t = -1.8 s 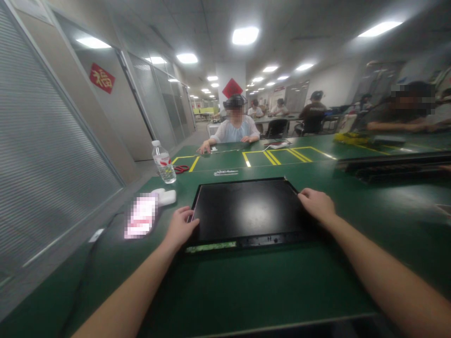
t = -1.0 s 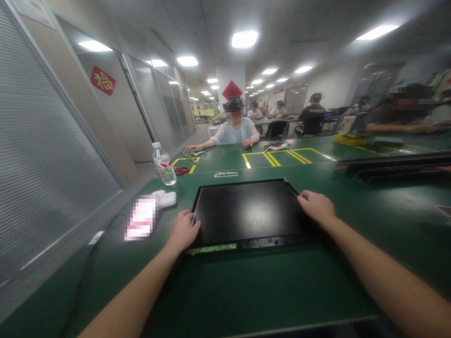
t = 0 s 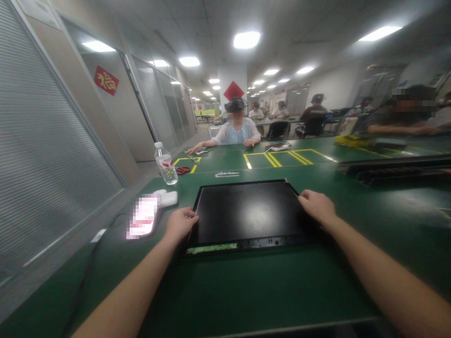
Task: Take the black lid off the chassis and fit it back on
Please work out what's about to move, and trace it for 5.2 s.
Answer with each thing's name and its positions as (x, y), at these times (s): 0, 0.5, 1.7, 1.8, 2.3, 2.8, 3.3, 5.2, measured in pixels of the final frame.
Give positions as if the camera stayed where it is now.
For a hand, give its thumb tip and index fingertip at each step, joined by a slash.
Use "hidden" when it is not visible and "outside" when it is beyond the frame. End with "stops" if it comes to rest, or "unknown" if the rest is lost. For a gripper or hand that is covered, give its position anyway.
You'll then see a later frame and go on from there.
flat black lid panel: (248, 210) (248, 210) (246, 210) (246, 209) (246, 206) (245, 207) (245, 204) (300, 181)
left hand: (196, 218)/(196, 220) (198, 220)/(200, 217) (191, 214)/(191, 213) (192, 214)/(191, 212) (200, 211)/(196, 204) (197, 210)/(199, 203) (198, 210)/(199, 197) (197, 216)/(197, 208)
right hand: (301, 197)/(300, 201) (301, 198)/(301, 201) (302, 200)/(301, 201) (302, 200)/(302, 201) (302, 200)/(301, 201) (300, 200)/(300, 203) (302, 201)/(300, 202) (336, 186)/(338, 185)

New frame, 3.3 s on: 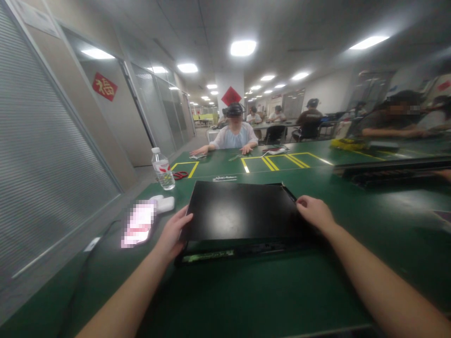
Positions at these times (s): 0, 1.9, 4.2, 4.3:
flat black lid panel: (242, 208) (297, 185) hidden hidden
left hand: (195, 216)/(196, 202) (194, 222)/(194, 214) (190, 227)/(196, 220) (190, 227)/(197, 220)
right hand: (299, 205)/(297, 206) (331, 189)/(334, 189) unknown

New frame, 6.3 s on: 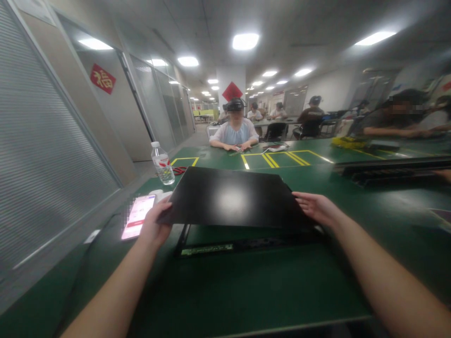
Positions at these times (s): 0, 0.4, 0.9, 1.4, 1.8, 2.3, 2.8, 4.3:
flat black lid panel: (235, 195) (234, 196) (235, 197) (240, 201) (242, 203) stops
left hand: (172, 204)/(181, 195) (172, 204)/(178, 194) (179, 207)/(182, 196) (186, 211)/(186, 202) (189, 212)/(189, 203) (190, 214)/(190, 206) stops
right hand: (298, 198)/(293, 193) (300, 195)/(295, 190) (304, 190)/(300, 193) (308, 190)/(306, 194) (309, 191)/(307, 195) (306, 192)/(306, 196) (301, 195)/(300, 199) (299, 198)/(299, 203)

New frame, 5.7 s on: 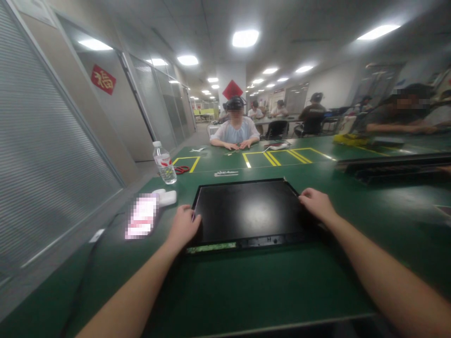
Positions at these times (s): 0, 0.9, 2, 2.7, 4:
flat black lid panel: (247, 209) (247, 209) (245, 208) (246, 205) (246, 197)
left hand: (198, 216)/(197, 218) (194, 216)/(192, 211) (191, 210)/(192, 208) (198, 212)/(190, 203) (199, 210)/(198, 191)
right hand: (301, 197)/(301, 200) (295, 202)/(296, 203) (306, 206)/(304, 206) (306, 205)/(305, 205) (303, 198)/(299, 196)

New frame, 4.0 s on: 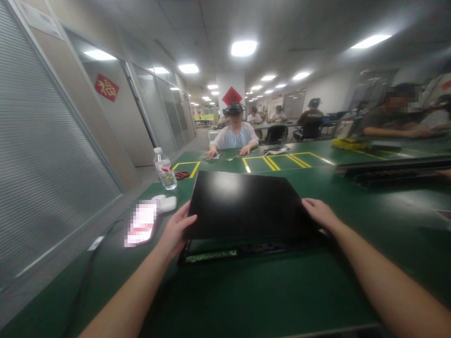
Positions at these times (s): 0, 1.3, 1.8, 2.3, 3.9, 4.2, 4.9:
flat black lid panel: (247, 203) hidden (333, 186) (329, 187) (258, 199) (248, 204) (237, 205)
left hand: (200, 216)/(198, 197) (194, 227)/(195, 218) (190, 233)/(197, 220) (190, 231)/(196, 220) (186, 211)/(190, 204) (182, 212)/(186, 203) (181, 215)/(185, 204)

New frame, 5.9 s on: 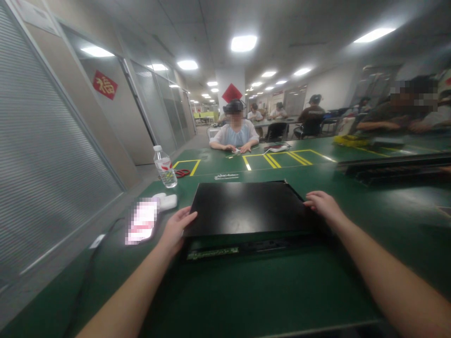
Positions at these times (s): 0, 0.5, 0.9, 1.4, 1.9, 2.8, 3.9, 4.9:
left hand: (199, 214)/(195, 208) (201, 215)/(197, 209) (201, 215)/(199, 209) (201, 218)/(199, 207) (201, 218)/(200, 208) (201, 218)/(198, 208) (197, 217)/(197, 210) (197, 222)/(200, 219)

